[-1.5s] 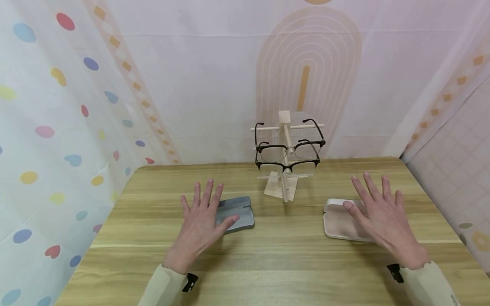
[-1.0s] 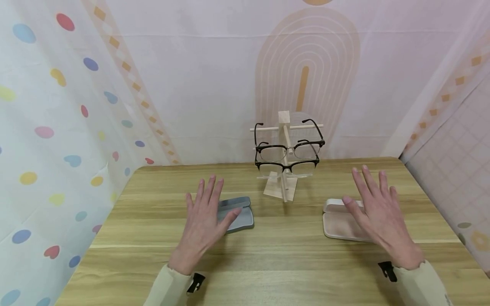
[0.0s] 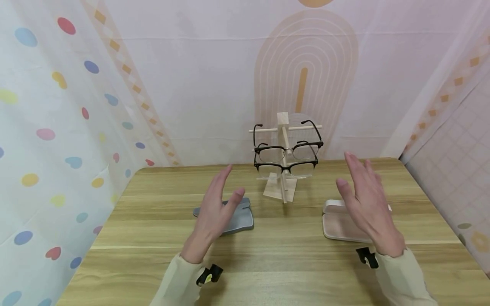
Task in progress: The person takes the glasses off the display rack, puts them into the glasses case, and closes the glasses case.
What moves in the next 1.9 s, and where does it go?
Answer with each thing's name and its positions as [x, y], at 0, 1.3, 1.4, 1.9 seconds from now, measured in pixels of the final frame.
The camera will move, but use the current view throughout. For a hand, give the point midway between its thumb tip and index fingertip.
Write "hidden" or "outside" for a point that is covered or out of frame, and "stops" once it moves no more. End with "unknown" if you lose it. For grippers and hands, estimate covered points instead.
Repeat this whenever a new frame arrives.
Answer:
left hand: [227, 174] [238, 150] [238, 148] [239, 144]
right hand: [330, 164] [323, 140] [322, 138] [316, 132]

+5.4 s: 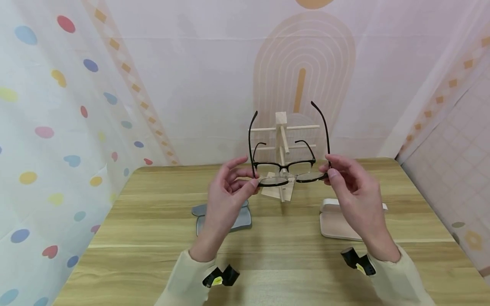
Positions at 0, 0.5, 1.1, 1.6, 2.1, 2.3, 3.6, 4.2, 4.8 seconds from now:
dark-framed glasses with rounded lenses: [292, 178] [292, 187] [291, 194] [290, 197] [290, 198] [290, 199] [287, 198] stops
left hand: [242, 170] [244, 178] [243, 185] [244, 187] [244, 189] [244, 189] [244, 192] stops
right hand: [314, 165] [318, 172] [314, 182] [311, 192] [309, 195] [309, 195] [305, 198] stops

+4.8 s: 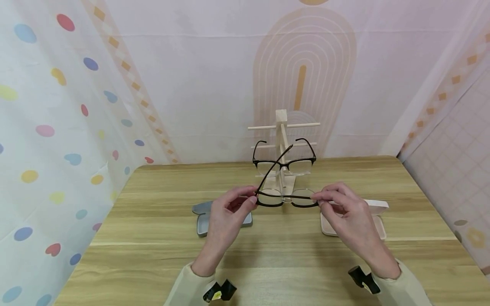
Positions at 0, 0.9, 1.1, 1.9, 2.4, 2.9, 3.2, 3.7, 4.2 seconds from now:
dark-framed glasses with rounded lenses: [286, 199] [286, 200] [286, 200] [284, 200] [285, 201] [281, 204] [278, 207] [268, 209] [256, 211]
left hand: [246, 193] [247, 197] [248, 198] [247, 198] [247, 201] [243, 205] [239, 211] [229, 213] [217, 216]
right hand: [305, 199] [305, 201] [304, 200] [301, 200] [301, 202] [298, 203] [294, 204] [283, 210] [271, 211]

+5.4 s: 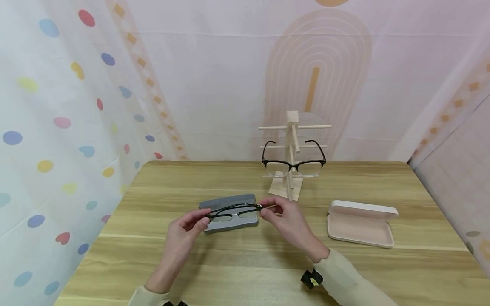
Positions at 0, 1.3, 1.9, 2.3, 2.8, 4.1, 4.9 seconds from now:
left hand: [200, 214] [196, 215] [197, 215] [196, 215] [196, 215] [194, 214] [186, 205]

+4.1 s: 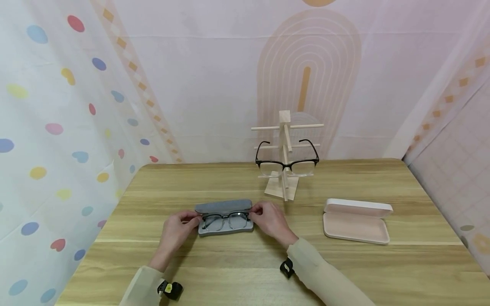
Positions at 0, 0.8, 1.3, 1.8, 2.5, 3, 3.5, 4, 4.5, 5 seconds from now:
left hand: [190, 216] [181, 208] [184, 203] [190, 202] [191, 204] [191, 207] [192, 211] [192, 216] [193, 219] [192, 221]
right hand: [239, 214] [244, 209] [239, 202] [235, 199] [232, 199] [232, 203] [233, 210] [233, 214] [233, 216] [233, 218]

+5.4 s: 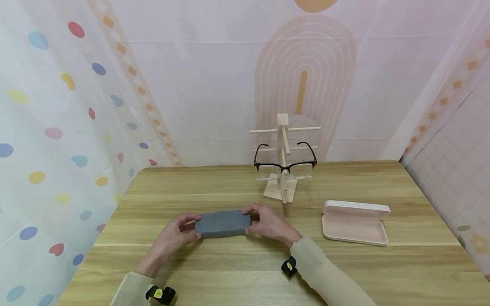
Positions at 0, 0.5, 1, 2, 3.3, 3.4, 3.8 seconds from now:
left hand: [191, 224] [187, 217] [185, 209] [209, 202] [231, 174] [233, 172] [237, 164]
right hand: [232, 223] [234, 214] [242, 210] [284, 199] [309, 160] [309, 157] [310, 153]

